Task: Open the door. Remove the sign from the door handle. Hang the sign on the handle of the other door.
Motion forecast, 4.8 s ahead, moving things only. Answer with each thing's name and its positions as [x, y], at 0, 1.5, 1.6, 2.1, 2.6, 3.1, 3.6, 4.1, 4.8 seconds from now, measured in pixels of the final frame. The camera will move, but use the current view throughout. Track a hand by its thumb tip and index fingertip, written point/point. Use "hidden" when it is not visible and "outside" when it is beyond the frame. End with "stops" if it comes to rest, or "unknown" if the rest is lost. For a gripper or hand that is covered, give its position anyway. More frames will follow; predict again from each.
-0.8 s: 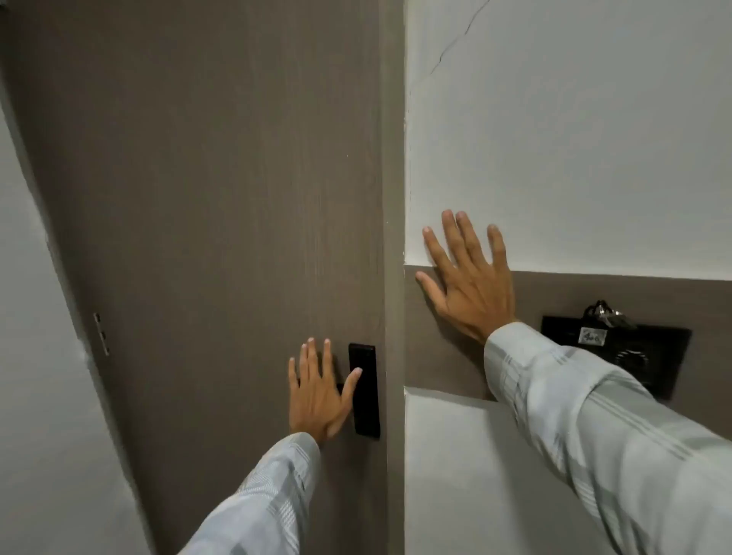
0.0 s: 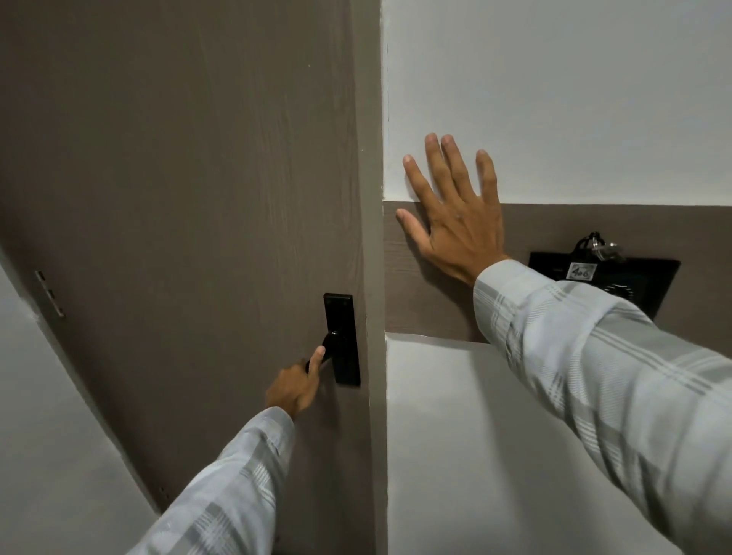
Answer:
brown wooden door with black handle: [217, 240] [154, 281] [146, 295] [86, 296] [110, 351] stops
white do-not-disturb hanger sign: hidden [299, 423] [299, 423] [247, 462] [422, 496] outside outside outside hidden
left hand: [321, 349]/[315, 373] [217, 415]/[155, 363] [223, 421]/[155, 362] [202, 468]/[116, 405] [423, 517]/[391, 473] outside outside outside [558, 535]/[523, 484]
right hand: [403, 205]/[415, 149] [319, 411]/[316, 368] [298, 430]/[303, 385] [259, 435]/[244, 438] [407, 488]/[421, 491] outside outside outside [562, 495]/[549, 456]

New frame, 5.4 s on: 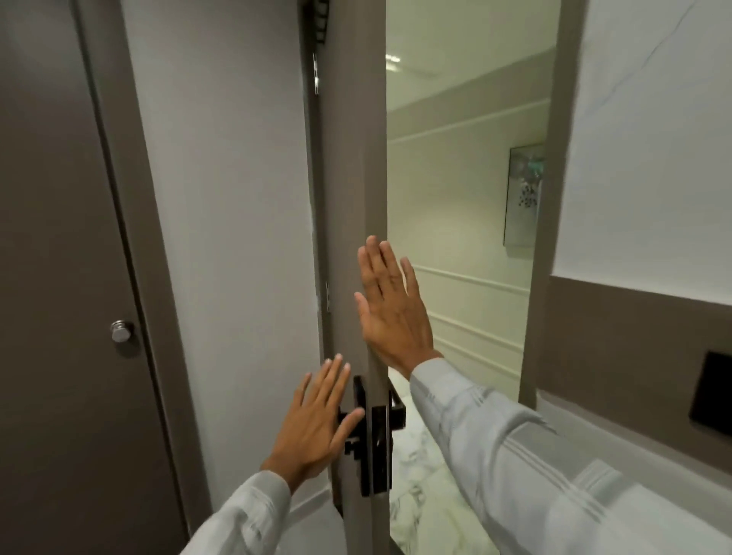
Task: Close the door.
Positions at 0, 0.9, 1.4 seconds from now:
brown wooden door with black handle: [355, 286] [406, 279] [418, 277]
left hand: [357, 408]/[345, 363] [449, 400]/[441, 362] [470, 383]/[463, 349]
right hand: [361, 294]/[369, 250] [485, 278]/[499, 238] [500, 266]/[523, 233]

